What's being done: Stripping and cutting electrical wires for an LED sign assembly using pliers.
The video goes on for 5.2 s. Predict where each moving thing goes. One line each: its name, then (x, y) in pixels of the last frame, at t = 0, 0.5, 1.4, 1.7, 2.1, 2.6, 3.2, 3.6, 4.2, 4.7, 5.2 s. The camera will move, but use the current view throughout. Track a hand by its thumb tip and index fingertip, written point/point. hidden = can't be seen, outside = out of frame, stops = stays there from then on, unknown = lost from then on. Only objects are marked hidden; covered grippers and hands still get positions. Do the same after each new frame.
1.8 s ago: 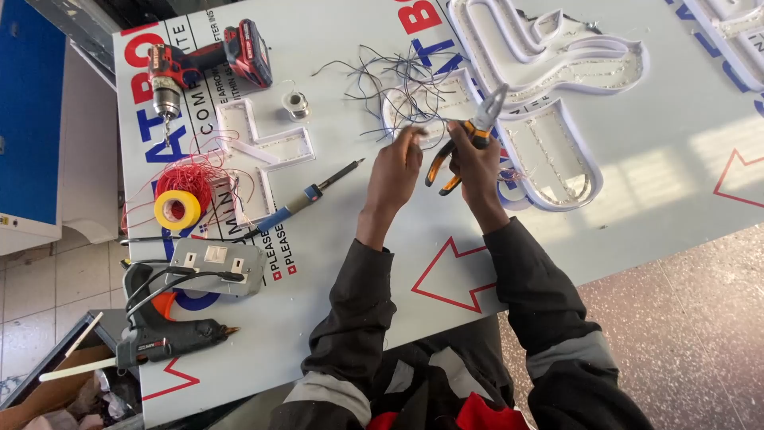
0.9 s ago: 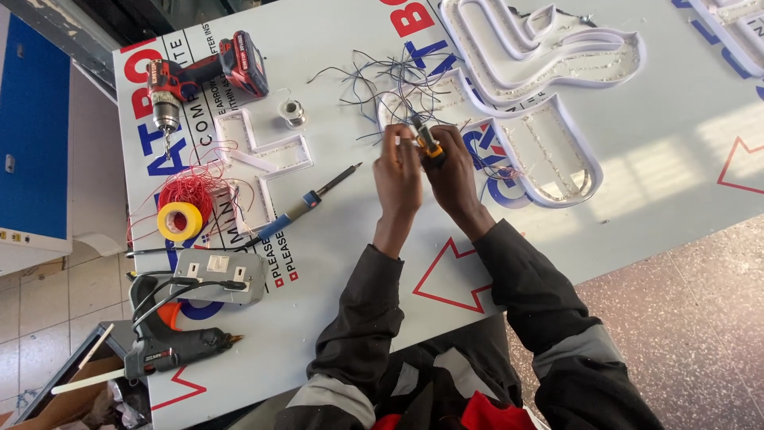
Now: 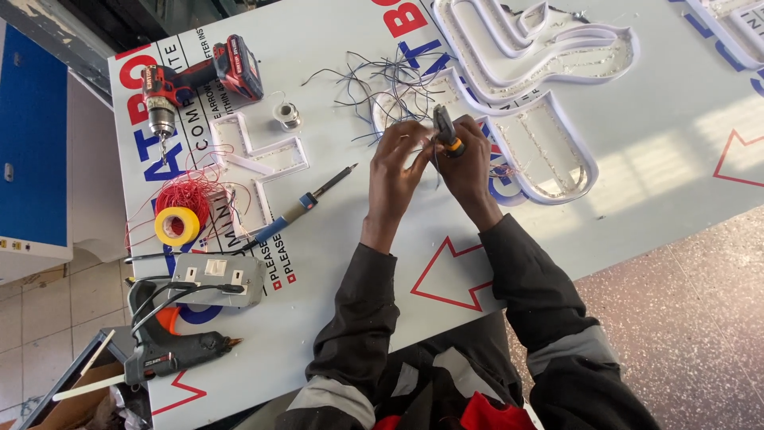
orange and black pliers: (451, 141) (448, 143) (560, 112) (554, 114) (562, 114) (564, 114) (561, 112) (554, 112) (557, 114) (578, 103) (498, 123)
short thin wire: (436, 167) hidden hidden (456, 172) (442, 203) (442, 220) hidden hidden hidden hidden hidden
short thin wire: hidden hidden hidden hidden hidden hidden hidden hidden hidden (452, 133) (455, 152)
left hand: (436, 144)/(435, 126) (411, 138)/(425, 137) (429, 168)/(424, 142) (442, 167)/(446, 162) (444, 163)/(451, 171) (455, 206)/(440, 195) (467, 161)/(477, 165) (451, 145)/(447, 148) (495, 159)/(481, 164) (459, 126)/(452, 129) (472, 113)/(468, 114)
right hand: (431, 142)/(441, 143) (440, 144)/(445, 143) (557, 99)/(552, 103) (549, 104)/(545, 98) (560, 106)/(554, 99) (564, 106)/(555, 100) (553, 107)/(558, 100) (546, 110)/(544, 100) (550, 111)/(549, 102) (580, 90)/(561, 90) (481, 124)/(484, 126)

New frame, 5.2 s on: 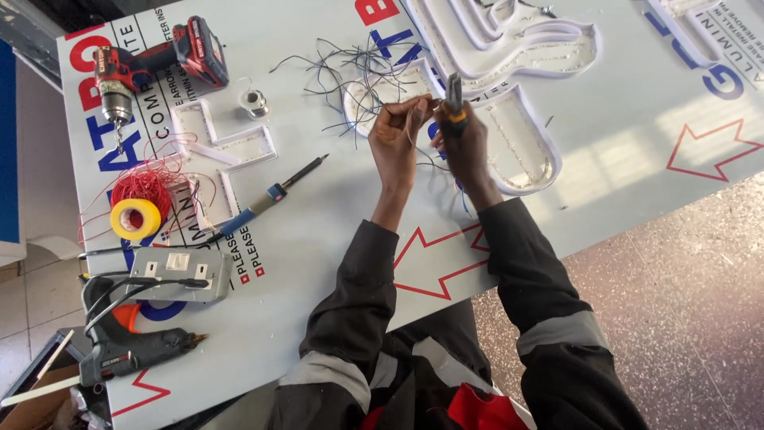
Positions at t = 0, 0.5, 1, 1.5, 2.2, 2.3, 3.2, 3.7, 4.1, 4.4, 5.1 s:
orange and black pliers: (454, 113) (447, 118) (446, 120) (448, 119) (392, 109) (409, 87) (396, 106) (395, 108) (391, 108) (388, 112) (394, 109)
short thin wire: (412, 141) (423, 149) (428, 154) (424, 134) (343, 121) (344, 120) (353, 117) (367, 105) (369, 109) (368, 118) (376, 99)
left hand: (425, 102)/(422, 103) (426, 106)/(422, 110) (430, 109)/(426, 113) (424, 111)/(434, 102) (338, 101)/(349, 77) (382, 132)/(383, 172) (353, 86)/(365, 96) (361, 96)/(370, 97) (363, 111)/(370, 112) (361, 116)/(368, 122) (375, 98)/(385, 89)
right hand: (438, 114)/(440, 116) (428, 117)/(435, 121) (427, 125)/(435, 118) (427, 120)/(441, 124) (385, 118)/(390, 127) (392, 90)/(399, 107) (378, 110)/(392, 113) (380, 112)/(390, 112) (373, 113)/(388, 113) (370, 118)/(387, 115) (379, 114)/(393, 124)

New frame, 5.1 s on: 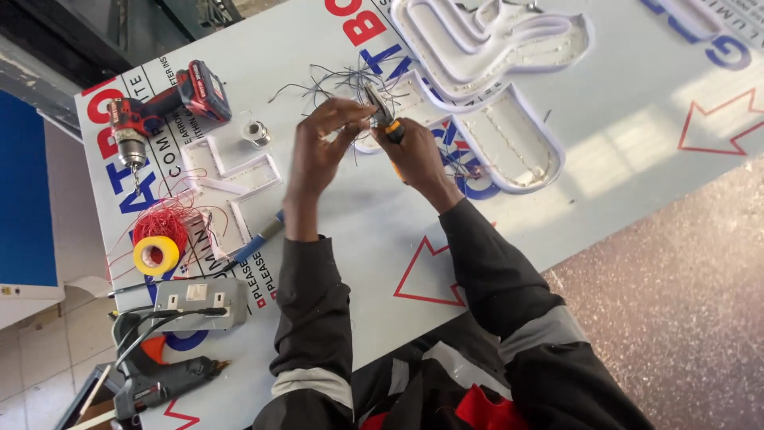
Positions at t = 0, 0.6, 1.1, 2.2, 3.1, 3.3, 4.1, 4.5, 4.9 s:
orange and black pliers: (389, 124) (398, 128) (475, 105) (500, 95) (408, 122) stops
short blue wire: hidden hidden hidden hidden (345, 105) (338, 110) (339, 121) (340, 119) (346, 118)
left hand: (365, 120)/(374, 109) (354, 117)/(375, 96) (532, 236)/(537, 197) (363, 142)/(357, 142) (361, 95)/(362, 97) (369, 99)/(368, 100) (375, 103)/(373, 106) (374, 101)/(373, 98) (375, 101)/(378, 101)
right hand: (375, 131)/(391, 139) (385, 138)/(396, 116) (455, 86)/(463, 103) (498, 83)/(485, 85) (391, 120)/(394, 135) (391, 120)/(397, 137) (394, 121)/(403, 134) (394, 123)/(404, 127) (395, 126)/(406, 133)

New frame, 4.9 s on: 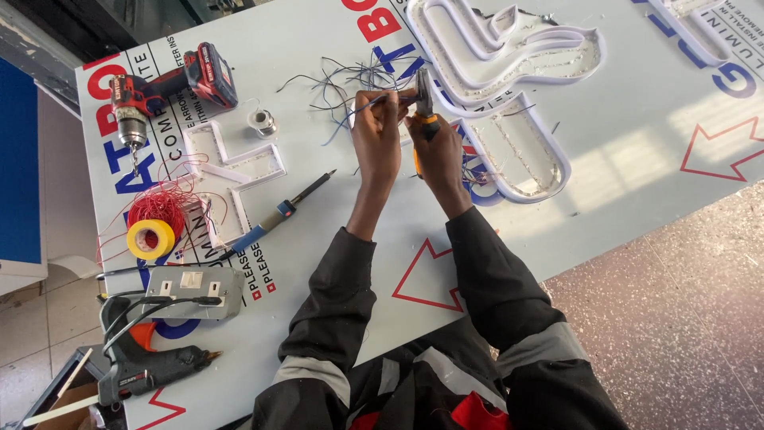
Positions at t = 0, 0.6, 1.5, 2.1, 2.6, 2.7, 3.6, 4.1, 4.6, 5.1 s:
orange and black pliers: (426, 118) (457, 80) (388, 88) (383, 57) (377, 59) (375, 59) (370, 106) (472, 72) (527, 98) (497, 82)
short blue wire: (362, 109) (363, 116) (365, 132) (357, 79) (359, 87) (362, 101) (313, 78) (346, 46) (449, 173) hidden
left hand: (394, 93)/(396, 94) (443, 148)/(460, 152) (321, 81)/(345, 65) (331, 79)/(356, 86) (335, 74)/(356, 88) (326, 70)/(353, 85) (311, 91)/(324, 65) (359, 98)/(377, 92) (443, 164)/(438, 155) (356, 152)/(360, 156)
right hand: (408, 121)/(418, 130) (439, 104)/(439, 107) (370, 113)/(388, 114) (358, 78)/(385, 87) (351, 77)/(387, 88) (351, 81)/(382, 83) (365, 118)/(376, 122) (438, 65)/(456, 85) (535, 78)/(530, 87) (487, 73)/(481, 72)

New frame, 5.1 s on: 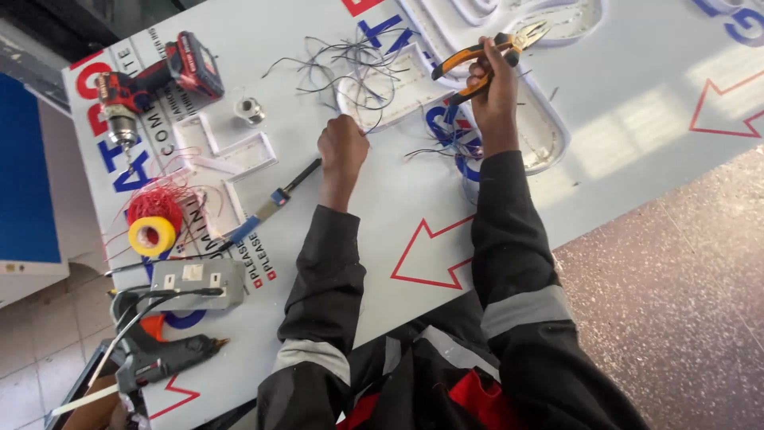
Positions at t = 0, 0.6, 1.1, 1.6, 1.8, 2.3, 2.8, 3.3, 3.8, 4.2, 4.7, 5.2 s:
orange and black pliers: (498, 51) (392, 89) (391, 90) (395, 94) (395, 107) (478, 49) outside (370, 58) (367, 53) (359, 51) (334, 67) (343, 74)
short blue wire: (371, 124) (294, 59) (310, 56) (311, 56) (311, 71) (309, 70) (305, 69) (275, 27) (330, 51) (330, 52) (285, 132) (247, 80)
left hand: (355, 137)/(359, 140) (350, 66)/(344, 79) (358, 71)/(354, 78) (361, 67)/(364, 77) (352, 71)/(389, 75) (403, 118)/(422, 134) (288, 65)/(317, 85) (280, 63)/(317, 77) (322, 71)/(348, 81) (322, 74)/(350, 83) (309, 98)/(312, 60) (253, 80)/(266, 36)
right hand: (486, 42)/(480, 41) (376, 89)/(384, 98) (372, 94)/(381, 97) (373, 97)/(383, 100) (381, 110)/(389, 108) (451, 35)/(467, 59) (402, 1)/(410, 31) (345, 81)/(363, 87) (350, 81)/(363, 74) (352, 78)/(362, 65) (311, 87)/(335, 88) (338, 88)/(358, 91)

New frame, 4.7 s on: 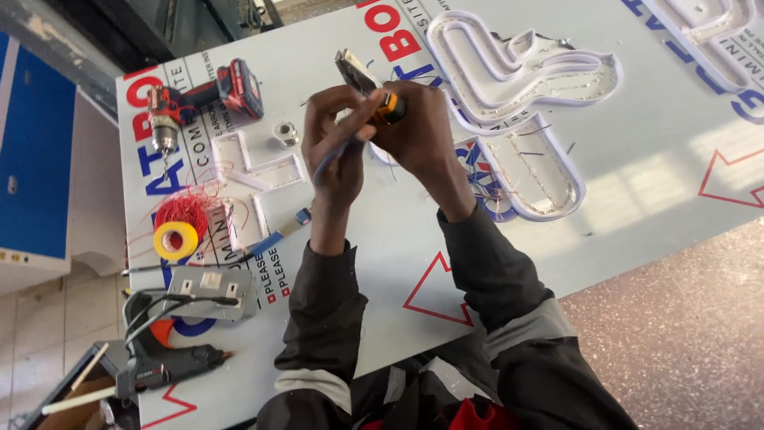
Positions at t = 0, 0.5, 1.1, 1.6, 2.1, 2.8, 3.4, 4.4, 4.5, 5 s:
orange and black pliers: (382, 103) (382, 109) (499, 114) (543, 116) (494, 105) (390, 137) (390, 139) (399, 135) stops
short blue wire: (334, 154) (299, 105) hidden hidden hidden hidden hidden hidden hidden hidden
short dark wire: hidden hidden hidden hidden (361, 137) (316, 114) (325, 127) (360, 116) stops
left hand: (368, 126)/(377, 94) (310, 106)/(325, 71) (391, 134)/(386, 125) (392, 167)/(377, 158) (373, 147)/(371, 134) (378, 101)/(376, 99) (376, 105)/(372, 98) (383, 113)/(382, 104) (385, 114)/(383, 105) (363, 111)/(383, 107)
right hand: (358, 117)/(381, 121) (376, 121)/(394, 126) (485, 95)/(484, 114) (528, 102)/(534, 105) (490, 95)/(470, 103) (375, 138)/(383, 146) (371, 140)/(384, 149) (378, 138)/(391, 149) (379, 138)/(391, 148) (379, 138)/(395, 153)

